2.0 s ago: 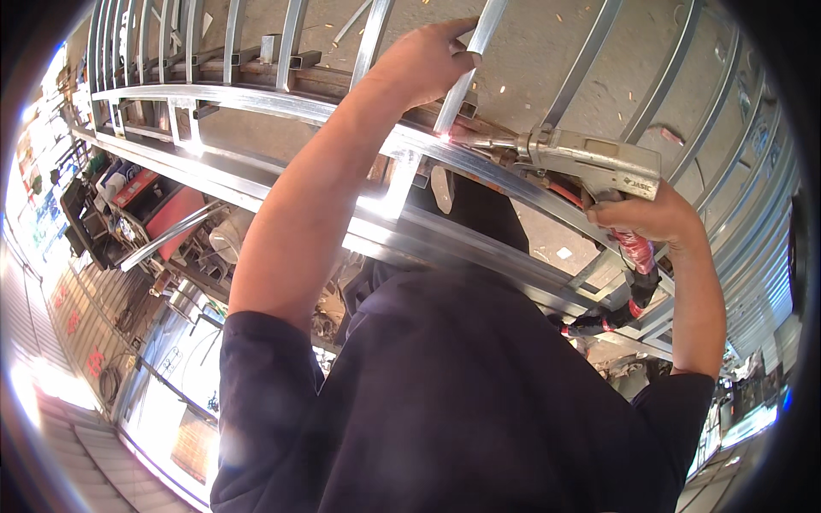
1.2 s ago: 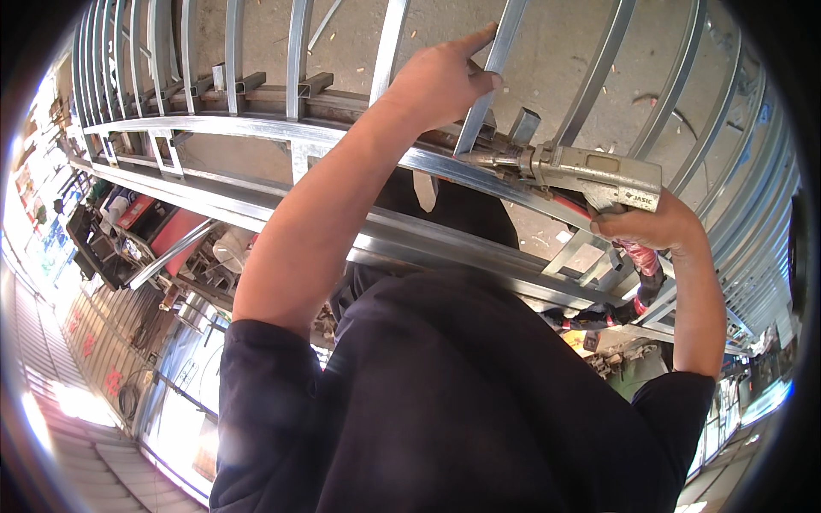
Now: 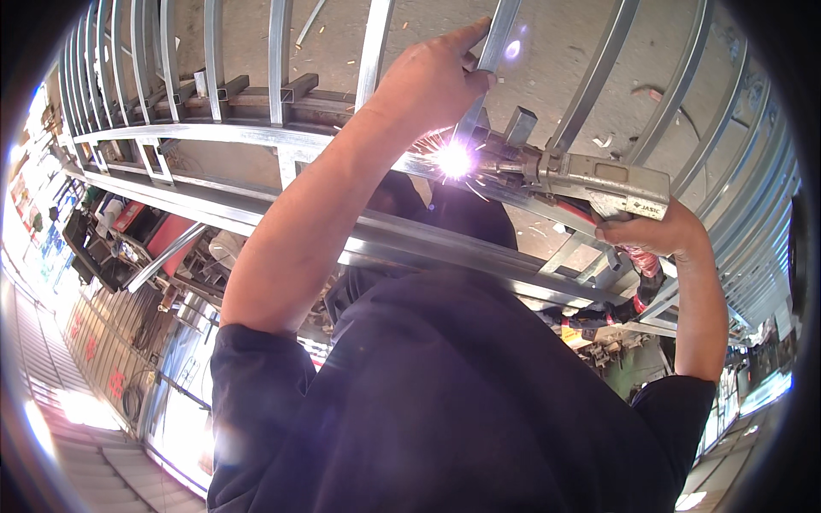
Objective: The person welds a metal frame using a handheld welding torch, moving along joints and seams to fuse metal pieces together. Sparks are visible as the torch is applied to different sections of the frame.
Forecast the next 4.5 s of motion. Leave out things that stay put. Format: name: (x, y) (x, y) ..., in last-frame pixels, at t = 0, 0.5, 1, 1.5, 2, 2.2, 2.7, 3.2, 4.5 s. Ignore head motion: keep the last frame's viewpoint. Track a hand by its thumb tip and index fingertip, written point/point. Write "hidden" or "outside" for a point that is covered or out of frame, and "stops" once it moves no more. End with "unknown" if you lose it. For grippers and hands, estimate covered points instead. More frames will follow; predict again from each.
silver handheld welding torch: (597, 180) (609, 189) (668, 309) (661, 509) hidden (752, 369) (655, 209) (647, 199) (643, 199)
left hand: (488, 82)/(481, 25) (391, 99)/(376, 61) (420, 246)/(419, 225) (423, 231)/(418, 210) (413, 228)/(408, 210) (436, 221)/(432, 201) (585, 106)/(555, 65) (526, 43)/(526, 24) (569, 91)/(551, 60)
right hand: (602, 231)/(600, 210) (611, 247)/(601, 204) (615, 357)/(633, 324) (633, 480)/(655, 477) (714, 466)/(735, 453) (714, 396)/(733, 367) (657, 266)/(645, 214) (654, 254)/(638, 216) (649, 249)/(630, 200)

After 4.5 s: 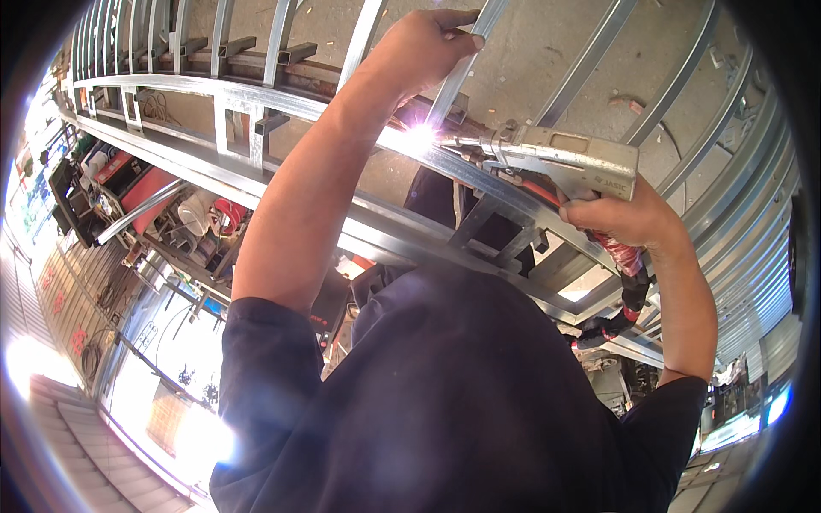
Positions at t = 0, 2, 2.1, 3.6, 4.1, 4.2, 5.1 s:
silver handheld welding torch: (564, 156) (629, 217) (628, 216) (621, 214) (642, 232) (654, 241) (645, 241)
left hand: (479, 45)/(470, 21) (547, 88)/(547, 47) (557, 104)/(560, 62) (541, 99)/(546, 54) (570, 86)/(578, 32) (600, 107)/(606, 63) (601, 148)/(590, 108)
right hand: (570, 213)/(552, 161) (625, 268)/(616, 228) (625, 267)/(617, 228) (620, 264)/(611, 216) (634, 280)/(629, 243) (645, 285)/(641, 251) (645, 283)/(635, 245)

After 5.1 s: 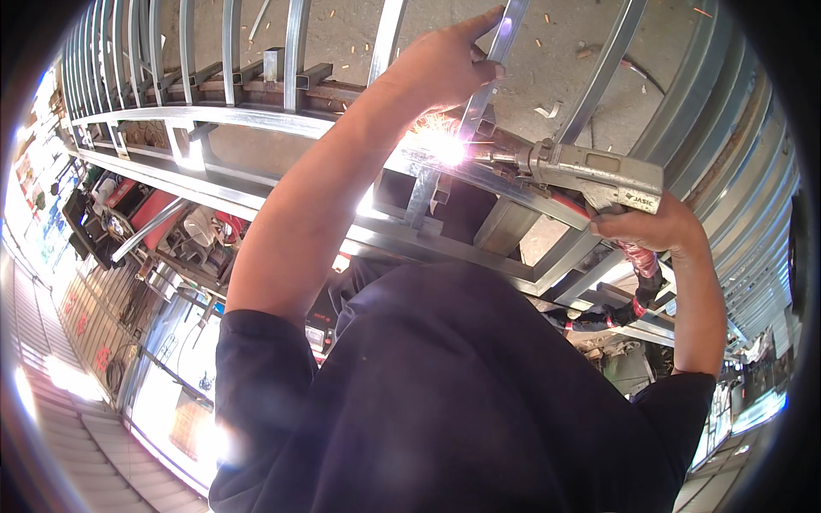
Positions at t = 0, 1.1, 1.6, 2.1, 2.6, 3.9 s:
silver handheld welding torch: (591, 172) (598, 176) (600, 178) (604, 182) (652, 227) (640, 230)
left hand: (494, 69)/(481, 35) (489, 64)/(478, 10) (498, 65)/(487, 21) (491, 70)/(490, 16) (547, 50)/(541, 3) (577, 112)/(577, 65)
right hand: (600, 226)/(583, 181) (605, 230)/(589, 190) (605, 233)/(590, 187) (607, 236)/(594, 193) (647, 276)/(642, 240) (644, 271)/(629, 214)

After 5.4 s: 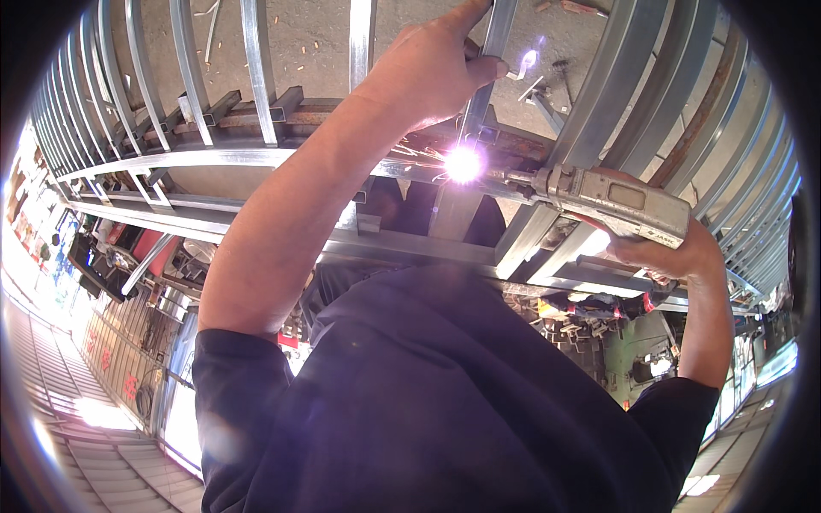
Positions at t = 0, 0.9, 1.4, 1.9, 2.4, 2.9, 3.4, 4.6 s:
silver handheld welding torch: (612, 201) (642, 213) (654, 258) (450, 306) (197, 326) (130, 232) (142, 210) (145, 214)
left hand: (490, 70)/(492, 22) (502, 67)/outside (343, 39)/(344, 57) (179, 189)/(162, 183) (174, 166)/(147, 164) stops
right hand: (620, 251)/(600, 179) (636, 266)/(627, 213) (606, 321)/(624, 291) (430, 343)/(461, 278) (219, 355)/(215, 320) (149, 245)/(117, 224) (160, 222)/(128, 203) (162, 225)/(130, 207)

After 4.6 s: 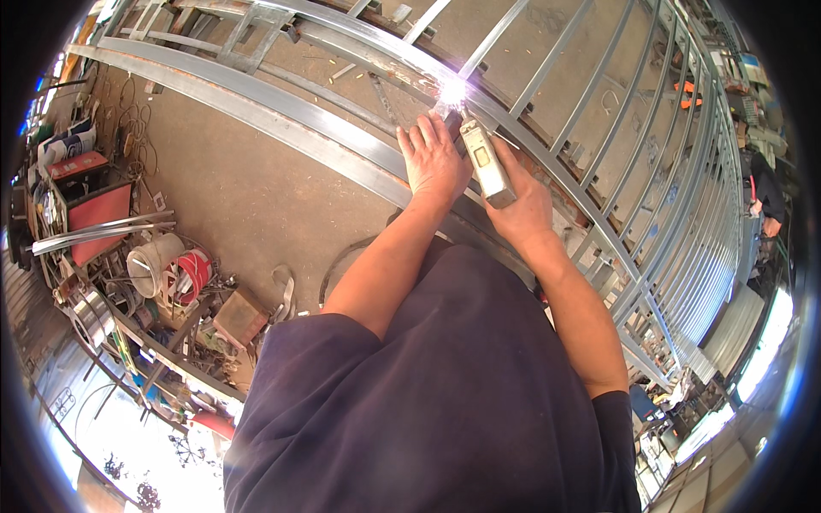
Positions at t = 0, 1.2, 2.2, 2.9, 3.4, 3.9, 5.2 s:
silver handheld welding torch: (484, 160) (517, 188) (538, 198) (504, 167) (500, 162) (500, 164) (535, 192)
left hand: (465, 153)/(427, 113) (472, 150)/(425, 111) (449, 147)/(406, 110) (331, 149)/(319, 182) stops
right hand: (486, 190)/(494, 136) (522, 223)/(530, 166) (537, 234)/(547, 178) (511, 205)/(497, 192) (505, 195)/(495, 183) (505, 203)/(497, 191) (541, 225)/(536, 218)

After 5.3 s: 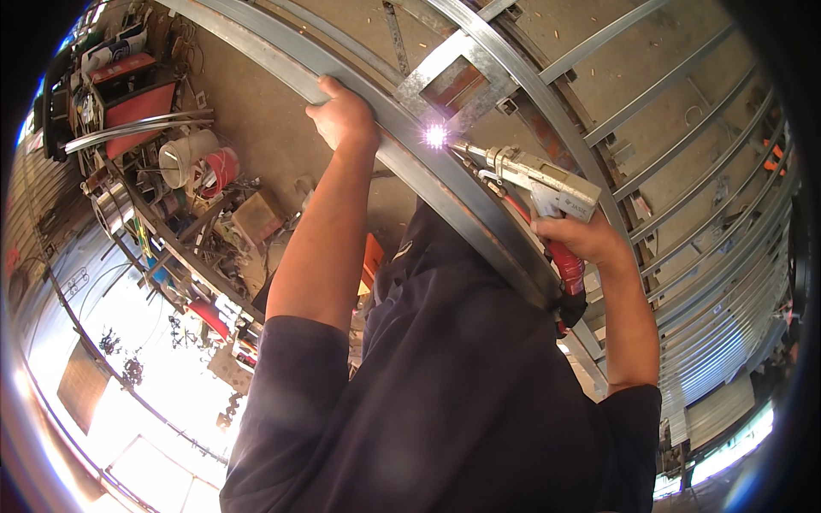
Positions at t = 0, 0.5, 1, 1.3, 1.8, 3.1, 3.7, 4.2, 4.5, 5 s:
silver handheld welding torch: (546, 183) (547, 185) (550, 189) (552, 191) (631, 302) (610, 311) (605, 310) (606, 313) (609, 325) (614, 332)
left hand: (323, 77)/(316, 109) (322, 76)/(316, 108) (322, 76)/(316, 108) (322, 76)/(319, 109) (316, 67)/(317, 94) (585, 272)/(586, 227) (589, 275)/(589, 229) stops
right hand: (535, 226)/(533, 212) (537, 230)/(535, 215) (540, 233)/(537, 216) (542, 237)/(538, 217) (601, 332)/(607, 315) (599, 327)/(625, 304) (596, 322)/(620, 306) (596, 326)/(620, 307) (597, 340)/(625, 318) (603, 348)/(629, 327)

